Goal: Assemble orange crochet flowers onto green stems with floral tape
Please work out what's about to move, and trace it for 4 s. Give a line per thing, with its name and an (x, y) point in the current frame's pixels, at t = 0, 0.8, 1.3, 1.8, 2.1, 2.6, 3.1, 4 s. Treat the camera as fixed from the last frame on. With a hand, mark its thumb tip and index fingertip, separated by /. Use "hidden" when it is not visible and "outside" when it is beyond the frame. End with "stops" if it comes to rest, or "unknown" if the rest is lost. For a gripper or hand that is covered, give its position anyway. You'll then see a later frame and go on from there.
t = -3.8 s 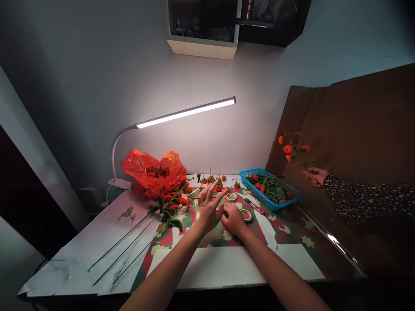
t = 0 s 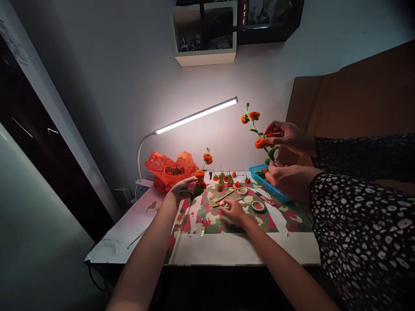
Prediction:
orange crochet flower stem: (193, 185) (228, 190) (227, 188) (227, 188) (225, 188) (221, 187) (206, 191) (182, 199)
left hand: (199, 179)/(203, 181) (215, 188)/(218, 189) (233, 209)/(230, 212) (234, 210)/(230, 211) (229, 202)/(228, 207) (220, 199)/(221, 199) unknown
right hand: (220, 208)/(218, 208) (224, 193)/(226, 200) (224, 189)/(221, 191) (271, 181)/(279, 189) (271, 185)/(279, 190) (265, 187)/(274, 194) (222, 198)/(220, 196) (229, 200)/(227, 200)

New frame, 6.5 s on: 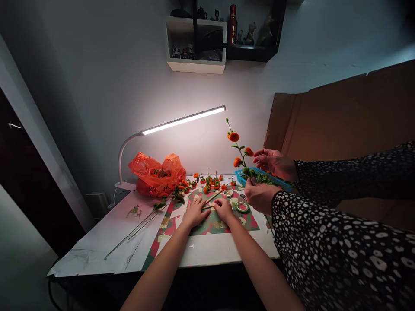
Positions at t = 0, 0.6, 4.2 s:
left hand: (210, 210)/(207, 201) (209, 210)/(208, 197) (249, 234)/(247, 237)

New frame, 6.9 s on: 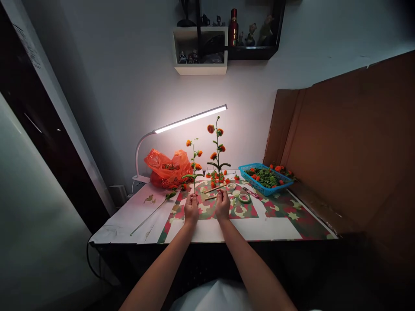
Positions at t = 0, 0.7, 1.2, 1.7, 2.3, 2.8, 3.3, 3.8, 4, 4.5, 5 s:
orange crochet flower stem: (195, 178) (203, 180) (189, 190) (171, 195) stops
orange crochet flower stem: (219, 169) (209, 177) (194, 186) (176, 193) (176, 196) (175, 189) (168, 184) (176, 197) stops
left hand: (195, 194)/(198, 197) (207, 197)/(207, 200) (184, 208)/(185, 209) (158, 213)/(161, 212) (160, 213)/(161, 212) (160, 202)/(161, 204) (155, 201)/(156, 202) (163, 207)/(163, 210) (165, 208)/(164, 210) (202, 194)/(202, 192) (216, 202)/(216, 206)
right hand: (220, 191)/(217, 193) (207, 196)/(206, 197) (200, 204)/(198, 196) (200, 207)/(198, 203) (201, 208)/(198, 207) (201, 208)/(198, 208) (201, 208)/(198, 209) (200, 209)/(197, 210) (200, 209)/(197, 210) (206, 202)/(204, 201) (226, 208)/(222, 209)

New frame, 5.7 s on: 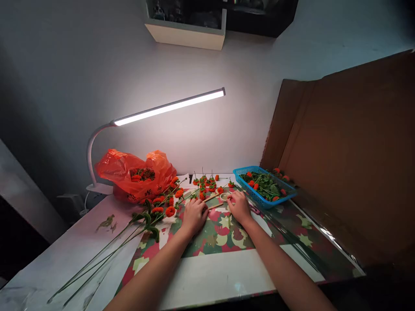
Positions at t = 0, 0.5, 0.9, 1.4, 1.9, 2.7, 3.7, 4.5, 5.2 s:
bare green wire stem: hidden hidden hidden hidden (272, 221) (223, 243) (202, 267) (198, 300) (198, 309)
left hand: (207, 210)/(207, 211) (203, 205)/(204, 207) (201, 209)/(202, 208) (203, 210)/(204, 211) (203, 210)/(204, 212) (199, 187)/(208, 188) (216, 205)/(211, 198) (219, 210)/(217, 211) (222, 213)/(219, 212)
right hand: (228, 199)/(227, 200) (242, 192)/(241, 194) (245, 200)/(243, 199) (250, 204)/(251, 204) (251, 206)/(251, 209) (218, 237)/(216, 238) (220, 210)/(218, 206) stops

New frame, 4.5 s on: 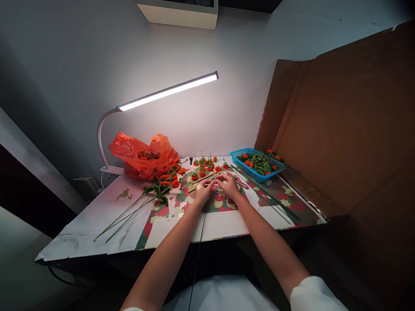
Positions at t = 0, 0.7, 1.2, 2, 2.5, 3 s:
bare green wire stem: (200, 240) (200, 245) (201, 246) (201, 247) stops

